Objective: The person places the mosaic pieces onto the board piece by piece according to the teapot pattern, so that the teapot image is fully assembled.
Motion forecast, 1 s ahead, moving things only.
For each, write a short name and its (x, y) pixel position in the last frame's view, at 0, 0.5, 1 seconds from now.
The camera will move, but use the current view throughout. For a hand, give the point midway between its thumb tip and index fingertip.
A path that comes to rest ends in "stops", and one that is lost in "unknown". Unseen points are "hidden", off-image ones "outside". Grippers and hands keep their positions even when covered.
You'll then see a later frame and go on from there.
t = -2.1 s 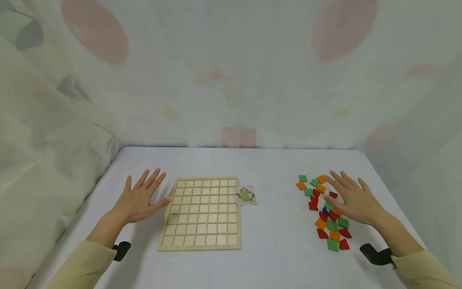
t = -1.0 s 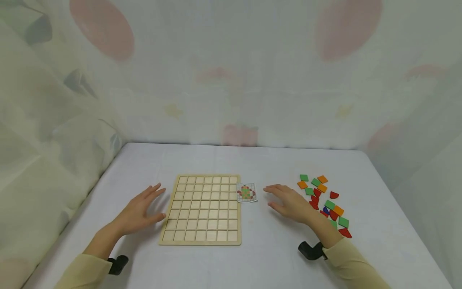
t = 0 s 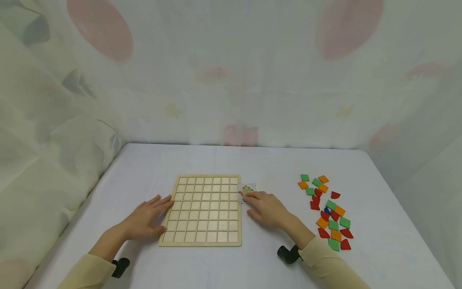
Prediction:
wooden grid board: (204, 209) (209, 208) (219, 208)
teapot pattern card: (248, 193) (259, 191) (272, 187)
left hand: (164, 217) (169, 217) (180, 216)
right hand: (240, 206) (252, 204) (264, 200)

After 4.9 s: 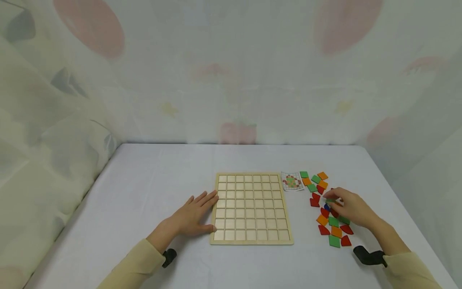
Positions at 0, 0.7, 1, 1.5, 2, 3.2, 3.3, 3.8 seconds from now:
blue semicircle tile: (327, 207) (327, 207) (327, 205) (326, 204) (326, 204) (324, 199) (322, 196) (301, 188)
right hand: (323, 203) (324, 210) (324, 208) (321, 206) (323, 208) (322, 202) (320, 200) (299, 191)

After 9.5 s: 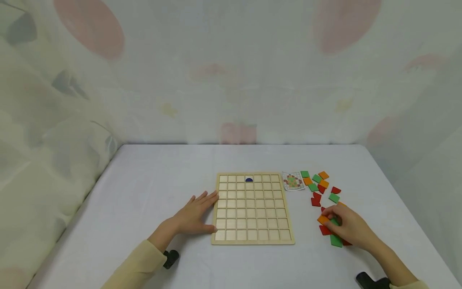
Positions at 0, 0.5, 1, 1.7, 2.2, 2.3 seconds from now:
right hand: (320, 222) (319, 222) (315, 220) (315, 221) (314, 218) (313, 216)

